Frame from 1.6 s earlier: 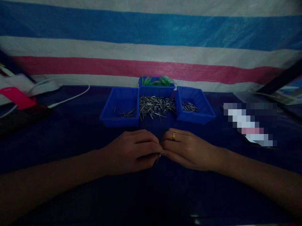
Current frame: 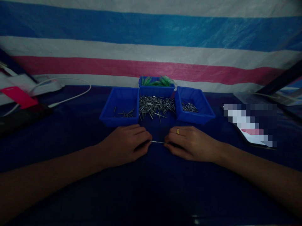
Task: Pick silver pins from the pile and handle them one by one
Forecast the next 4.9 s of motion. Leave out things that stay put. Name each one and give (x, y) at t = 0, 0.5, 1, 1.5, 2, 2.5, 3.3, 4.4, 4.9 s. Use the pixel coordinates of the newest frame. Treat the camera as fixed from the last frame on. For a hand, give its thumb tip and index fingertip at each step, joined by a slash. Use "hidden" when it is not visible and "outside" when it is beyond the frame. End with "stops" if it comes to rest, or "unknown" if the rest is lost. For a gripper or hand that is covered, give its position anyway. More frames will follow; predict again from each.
silver pin: (157, 142) (157, 143) (158, 143) (162, 150) (158, 143) (159, 140) hidden hidden hidden
silver pin: (159, 117) (159, 117) (159, 117) (159, 117) (159, 117) (159, 117) (159, 117) (157, 134) (157, 133)
left hand: (150, 141)/(149, 143) (151, 143)/(148, 146) (151, 143)/(150, 144) (160, 151)/(163, 151) (154, 143)/(153, 146) (152, 140)/(150, 143) (148, 139)/(154, 132) (149, 140)/(150, 140) (150, 142)/(155, 136)
right hand: (166, 144)/(168, 146) (166, 143)/(167, 147) (166, 145)/(168, 148) (164, 148)/(168, 154) (163, 151)/(165, 151) (165, 142)/(167, 143) (175, 120)/(170, 112) (166, 147)/(161, 146) (167, 147)/(163, 147)

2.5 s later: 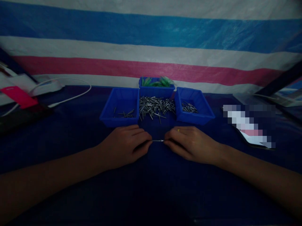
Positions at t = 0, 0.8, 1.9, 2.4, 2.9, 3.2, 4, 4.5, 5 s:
silver pin: (159, 117) (159, 117) (156, 134) (157, 134) hidden hidden (159, 147) (155, 145) (159, 139)
left hand: (152, 141)/(150, 143) (148, 139)/(154, 132) (149, 141)/(150, 141) (150, 142)/(155, 137) (152, 144)/(151, 144) (153, 145)/(151, 144) (158, 145)/(156, 148) (158, 147)/(155, 144) (152, 140)/(150, 141)
right hand: (165, 142)/(167, 144) (175, 121)/(170, 113) (166, 147)/(161, 147) (166, 147)/(163, 148) (166, 136)/(160, 126) (163, 150)/(158, 143) (162, 149)/(161, 149) (164, 146)/(164, 146) (166, 141)/(168, 143)

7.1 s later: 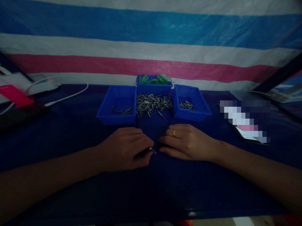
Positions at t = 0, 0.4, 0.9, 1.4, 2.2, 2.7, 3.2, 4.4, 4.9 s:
silver pin: (152, 151) (157, 142) (156, 138) (157, 139) (159, 139) (157, 138) (158, 138) stops
left hand: (151, 148)/(151, 149) (157, 143)/(151, 143) (152, 141)/(147, 143) (149, 139)/(145, 143) (149, 140)/(148, 142) (148, 138)/(146, 140) (149, 139)/(148, 140) (150, 139)/(148, 139) (149, 139)/(146, 140)
right hand: (160, 150)/(162, 145) (161, 145)/(164, 143) (164, 141)/(166, 142) (163, 141)/(166, 141) (164, 140)/(167, 142) (164, 140)/(166, 141) (164, 139)/(167, 141) (164, 150)/(164, 145) (163, 145)/(165, 142)

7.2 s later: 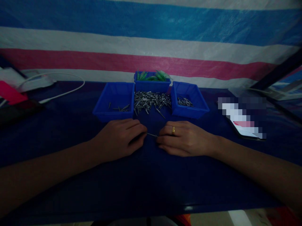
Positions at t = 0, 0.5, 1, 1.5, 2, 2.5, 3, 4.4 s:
silver pin: (153, 135) (161, 122) (164, 118) hidden hidden hidden hidden hidden
silver pin: (160, 113) (160, 113) (160, 113) (160, 113) (160, 113) (159, 112) (156, 121) (153, 136)
right hand: (160, 147)/(158, 144) (163, 133)/(162, 131) (166, 121)/(168, 119) (178, 112)/(181, 113) (167, 125)/(164, 119) (161, 131)/(156, 121) (163, 136)/(158, 134) (161, 140)/(165, 141)

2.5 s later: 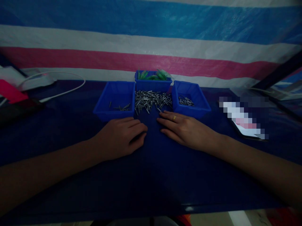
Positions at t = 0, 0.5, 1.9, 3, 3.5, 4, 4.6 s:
silver pin: (160, 112) (157, 120) (154, 136) stops
left hand: (145, 132)/(145, 133) (145, 133)/(144, 134) (148, 135)/(147, 137) (148, 137)/(146, 138) (148, 135)/(146, 137) (149, 136)/(146, 137) (148, 138)/(146, 138)
right hand: (162, 130)/(156, 121) (164, 136)/(159, 133) (162, 139)/(165, 140) stops

